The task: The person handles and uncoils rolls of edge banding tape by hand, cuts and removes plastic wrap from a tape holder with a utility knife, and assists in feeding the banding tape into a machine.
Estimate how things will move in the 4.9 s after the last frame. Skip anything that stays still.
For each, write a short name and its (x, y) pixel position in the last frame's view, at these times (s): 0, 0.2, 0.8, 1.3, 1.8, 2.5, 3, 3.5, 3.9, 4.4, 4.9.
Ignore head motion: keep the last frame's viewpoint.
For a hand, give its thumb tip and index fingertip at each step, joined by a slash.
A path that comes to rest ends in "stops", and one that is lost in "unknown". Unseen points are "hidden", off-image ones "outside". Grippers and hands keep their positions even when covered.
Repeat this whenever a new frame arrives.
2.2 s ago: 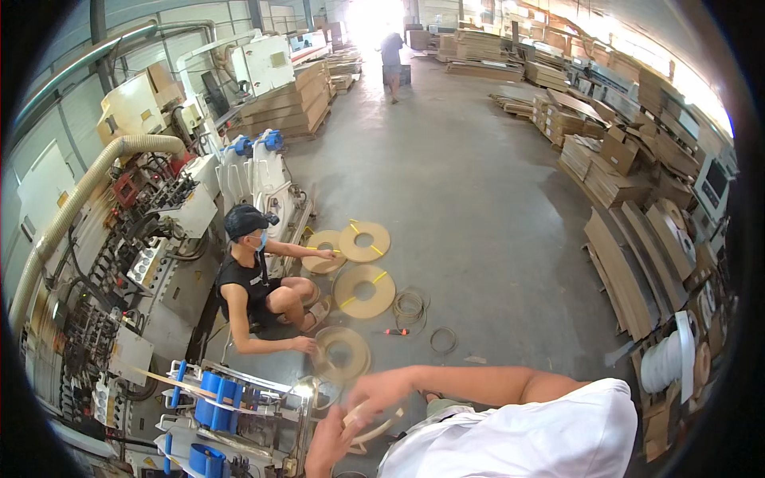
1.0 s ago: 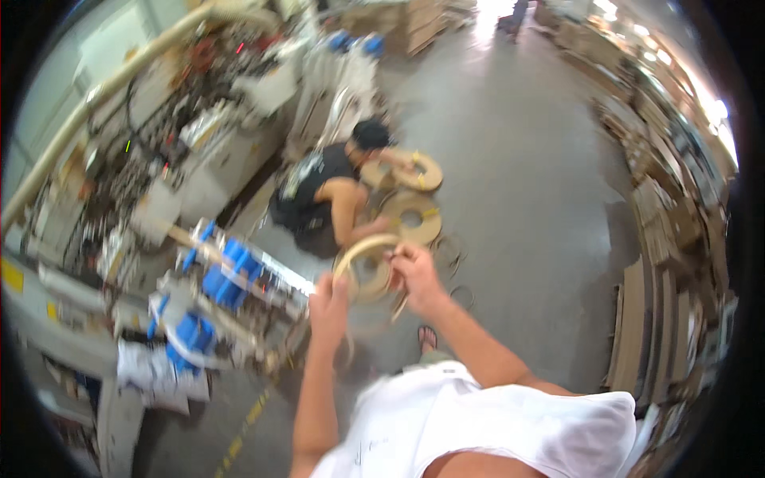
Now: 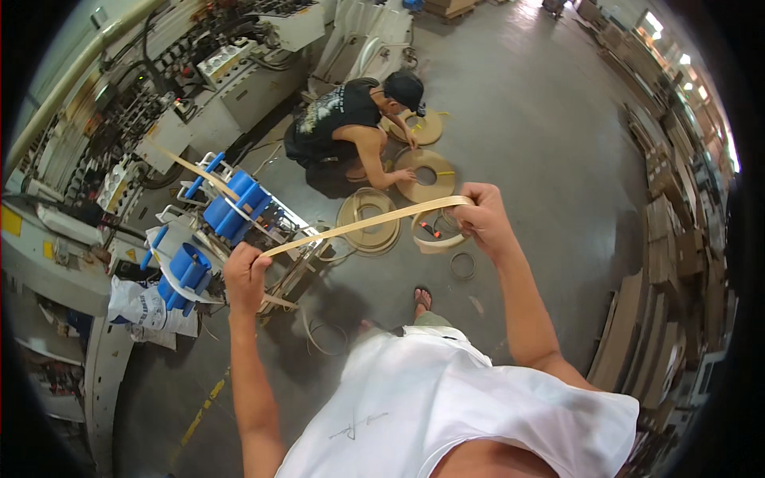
small coil of tan edge banding tape: (435, 220) (443, 217) (387, 218) (372, 228) (382, 237) (383, 234) (379, 257) (385, 264) (379, 255) (344, 257) (324, 294)
left hand: (273, 258)/(262, 262) (269, 271)/(263, 276) (386, 231)/(381, 232) (380, 237)/(368, 231) (371, 243)/(362, 238) (378, 232)/(371, 237) (370, 262)/(367, 258) (383, 270)/(372, 265) (363, 254)/(356, 256) (349, 267)/(336, 271) (336, 309)/(329, 312)
right hand: (451, 211)/(465, 212) (452, 209)/(468, 211) (391, 213)/(393, 214) (382, 231)/(382, 224) (404, 243)/(385, 234) (387, 240)/(386, 228) (381, 254)/(380, 242) (385, 275)/(383, 262) (391, 259)/(390, 252) (347, 236)/(360, 240) (333, 275)/(320, 255)

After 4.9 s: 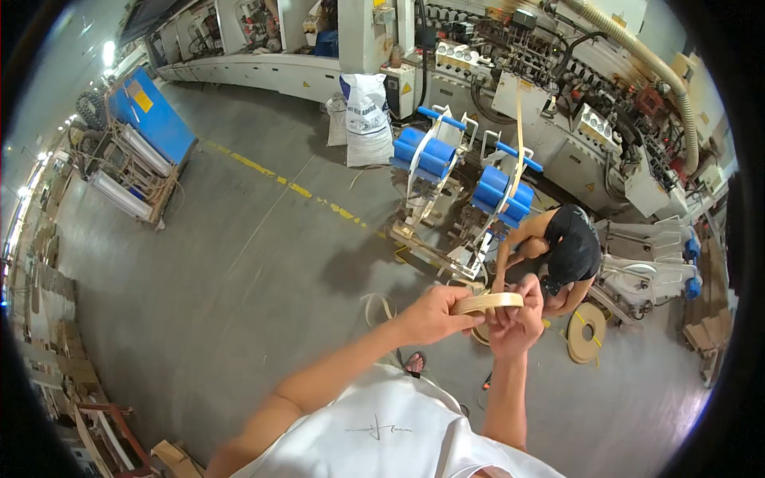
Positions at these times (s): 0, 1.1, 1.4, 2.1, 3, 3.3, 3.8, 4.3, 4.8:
small coil of tan edge banding tape: (489, 305) (327, 255) (327, 269) (361, 352) (373, 334) (373, 331) (371, 337) (387, 361) (429, 396)
left hand: (478, 318)/(472, 312) (312, 265)/(304, 259) (330, 266)/(318, 260) (365, 341)/(356, 334) (361, 334)/(360, 322) (349, 295)/(365, 309) (366, 329)/(358, 321) (389, 353)/(390, 347) (426, 387)/(421, 383)
right hand: (508, 310)/(522, 296) (331, 260)/(338, 262) (335, 278)/(342, 283) (363, 363)/(379, 363) (380, 342)/(383, 354) (392, 341)/(393, 353) (374, 349)/(386, 355) (386, 366)/(403, 364) (429, 402)/(440, 400)

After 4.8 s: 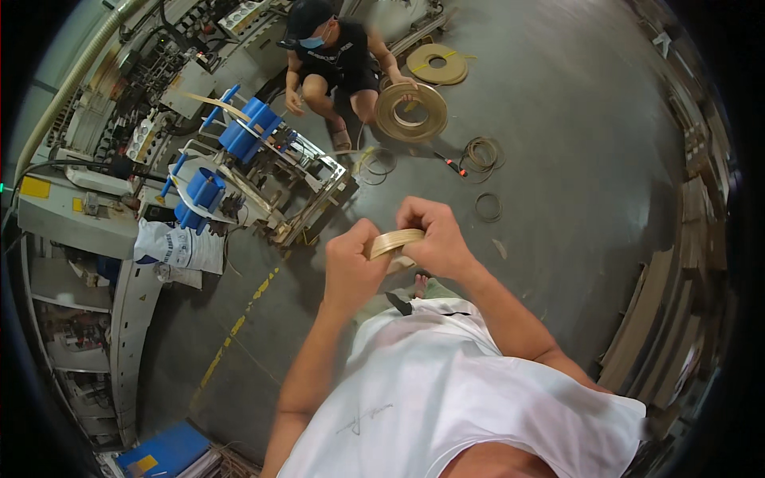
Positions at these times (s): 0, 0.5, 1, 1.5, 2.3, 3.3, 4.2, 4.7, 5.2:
small coil of tan edge banding tape: (396, 245) (410, 170) (374, 122) (386, 84) (406, 83) (403, 52) (408, 95) (414, 88) (449, 97)
left hand: (386, 246)/(376, 252) (398, 176)/(388, 179) (370, 119)/(363, 121) (385, 91)/(376, 102) (404, 74)/(398, 87) (399, 44)/(398, 61) (415, 92)/(397, 99) (417, 83)/(407, 91) (451, 94)/(443, 99)
right hand: (404, 246)/(403, 233) (416, 162)/(430, 163) (391, 122)/(390, 104) (400, 84)/(403, 78) (404, 78)/(406, 68) (411, 63)/(412, 58) (411, 97)/(418, 94) (424, 91)/(422, 81) (461, 102)/(461, 98)

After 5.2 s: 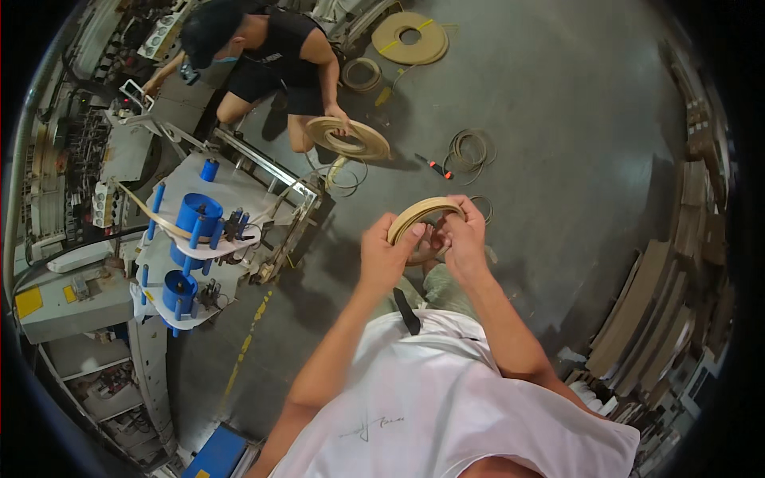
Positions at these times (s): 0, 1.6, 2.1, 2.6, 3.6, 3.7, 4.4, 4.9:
small coil of tan edge banding tape: (426, 227) (407, 212) (397, 206) (389, 203) stops
larger loose coil of tan edge banding tape: (470, 151) (470, 151) (470, 151) (470, 151) (444, 142) (454, 140) (459, 139) (271, 363)
left hand: (428, 231)/(417, 230) (402, 206)/(401, 204) (388, 206)/(381, 196) (382, 208)/(375, 200) (375, 207)/(368, 195) (380, 212)/(372, 199) (412, 188)/(397, 190) (192, 265)/(239, 254)
right hand: (444, 218)/(444, 209) (413, 207)/(415, 207) (415, 210)/(423, 209) (398, 216)/(403, 215) (470, 158)/(473, 160) (480, 163)/(480, 167) (447, 214)/(460, 187) (394, 200)/(385, 214)

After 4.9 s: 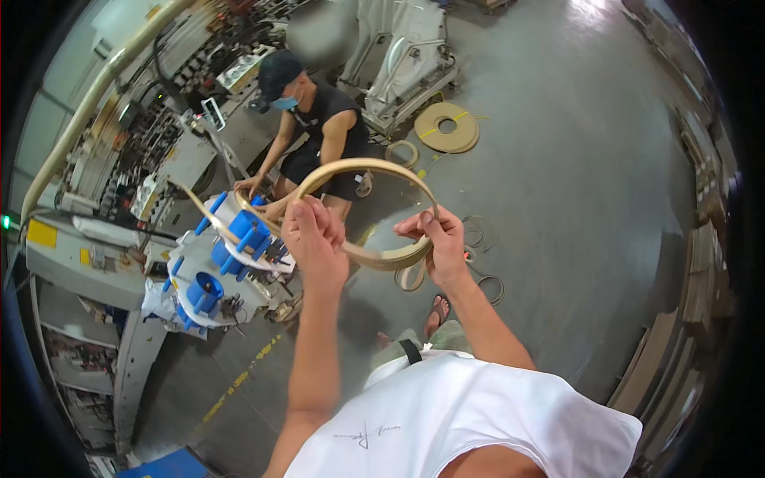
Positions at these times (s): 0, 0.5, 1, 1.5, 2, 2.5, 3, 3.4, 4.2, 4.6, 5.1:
larger loose coil of tan edge banding tape: (366, 214) (313, 227) (321, 253) (351, 319) (371, 311) (391, 298) (395, 291) (371, 295) (369, 304) (389, 303) (350, 279)
left hand: (300, 200)/(323, 215) (240, 267)/(277, 268) (281, 280)/(302, 264) (335, 307)/(319, 306) (367, 315)/(347, 302) (415, 308)/(377, 288) (405, 294)/(382, 292) (326, 299)/(333, 309) (327, 317)/(335, 320) (385, 315)/(366, 323) (291, 323)/(316, 321)
right hand: (423, 216)/(415, 227) (363, 253)/(358, 252) (362, 224)/(377, 235) (383, 301)/(395, 296) (395, 305)/(407, 299) (396, 303)/(375, 263) (400, 287)/(407, 278) (409, 284)/(410, 282) (401, 287)/(408, 289) (414, 281)/(416, 272) (393, 260)/(400, 265)

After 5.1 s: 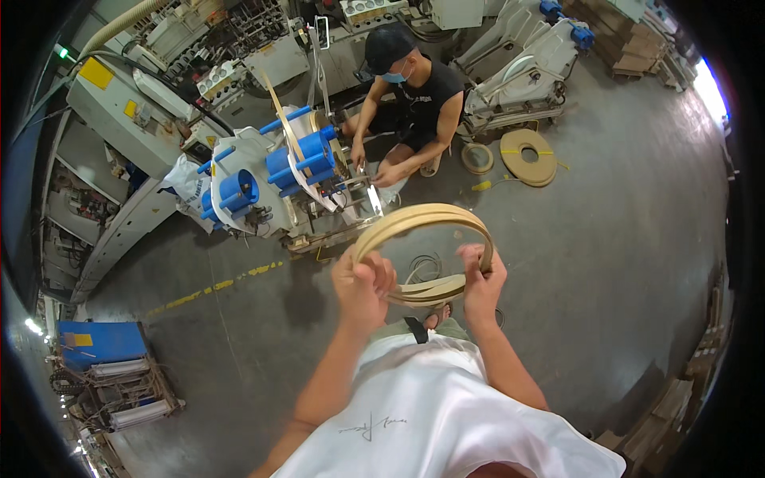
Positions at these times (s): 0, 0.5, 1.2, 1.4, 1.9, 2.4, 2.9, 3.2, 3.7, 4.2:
larger loose coil of tan edge banding tape: (423, 253) (430, 264) (414, 299) (409, 298) (311, 283) (310, 261) (350, 182) (364, 188) (381, 247) (309, 207)
left hand: (355, 271)/(371, 278) (375, 299)/(381, 302) (411, 314)/(384, 303) (409, 310)/(386, 300) (285, 272)/(277, 292) (292, 268)/(290, 277) (338, 190)/(336, 201) (358, 194)/(359, 207) (369, 273)/(382, 271) (299, 220)/(314, 212)
right hand: (460, 255)/(462, 263) (462, 261)/(454, 247) (431, 311)/(442, 264) (417, 298)/(421, 284) (353, 274)/(353, 248) (365, 191)/(369, 181) (374, 170)/(362, 164) (355, 125)/(355, 126) (319, 8)/(320, 10) (308, 38)/(310, 43)

